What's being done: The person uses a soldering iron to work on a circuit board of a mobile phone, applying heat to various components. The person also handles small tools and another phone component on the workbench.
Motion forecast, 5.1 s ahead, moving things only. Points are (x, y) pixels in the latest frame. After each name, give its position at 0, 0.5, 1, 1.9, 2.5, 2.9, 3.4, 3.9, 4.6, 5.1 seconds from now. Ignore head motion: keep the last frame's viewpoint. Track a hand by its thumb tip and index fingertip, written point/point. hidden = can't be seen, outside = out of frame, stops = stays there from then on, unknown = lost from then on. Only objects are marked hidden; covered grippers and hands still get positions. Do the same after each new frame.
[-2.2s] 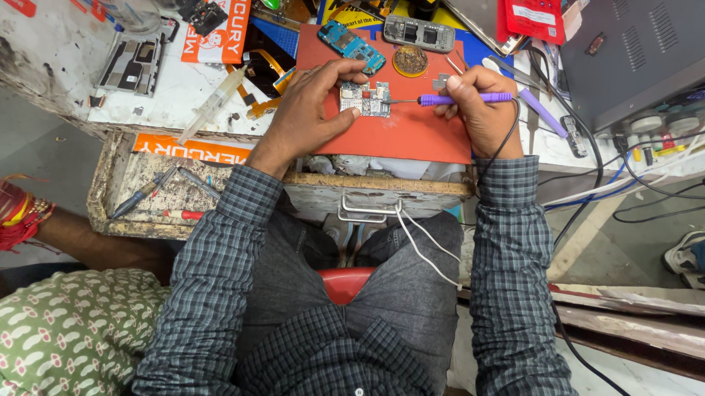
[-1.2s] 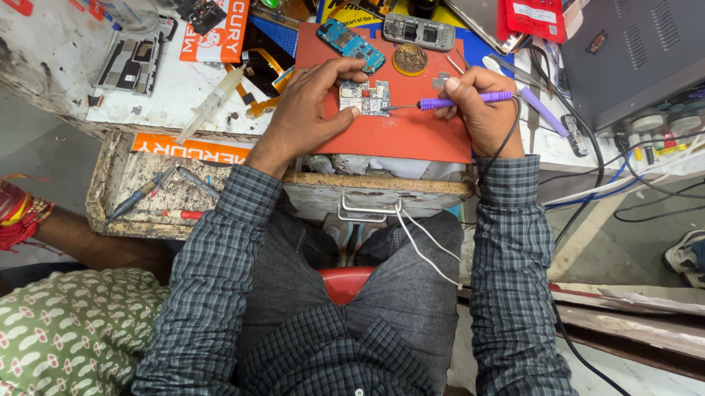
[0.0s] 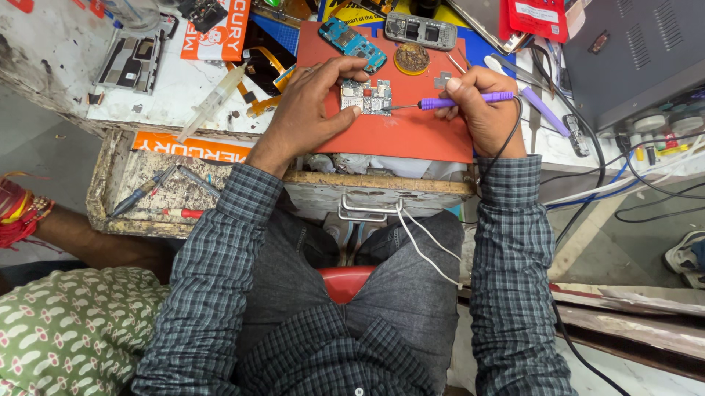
purple-handled soldering iron: (443, 102) (445, 100) (443, 103) (443, 103) (442, 105) (456, 95) (404, 154) stops
right hand: (453, 81)/(451, 97) (455, 80)/(454, 95) (455, 80)/(451, 95) (453, 81)/(451, 97) (450, 84)/(449, 100) (469, 84)/(466, 95) (401, 147)/(410, 145) stops

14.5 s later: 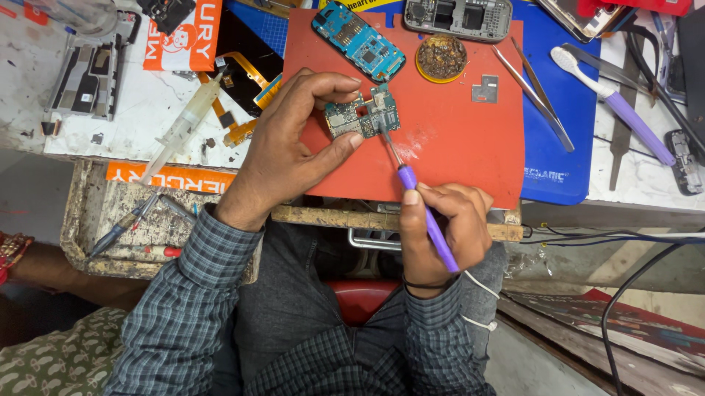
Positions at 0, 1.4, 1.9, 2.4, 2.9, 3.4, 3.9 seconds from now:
purple-handled soldering iron: (418, 198) (527, 264) (421, 199) (419, 201) (416, 198) stops
small green and silver phone circuit board: (362, 114) (487, 174) (361, 111) (354, 112) stops
left hand: (362, 138)/(353, 86) (475, 195)/(498, 144) (359, 139)/(356, 69) (353, 137)/(347, 72) stops
right hand: (408, 190)/(424, 192) (520, 252)/(529, 262) (416, 194)/(430, 197) (412, 192)/(425, 192) (413, 192)/(425, 193) (408, 189)/(424, 188) (401, 187)/(416, 188)

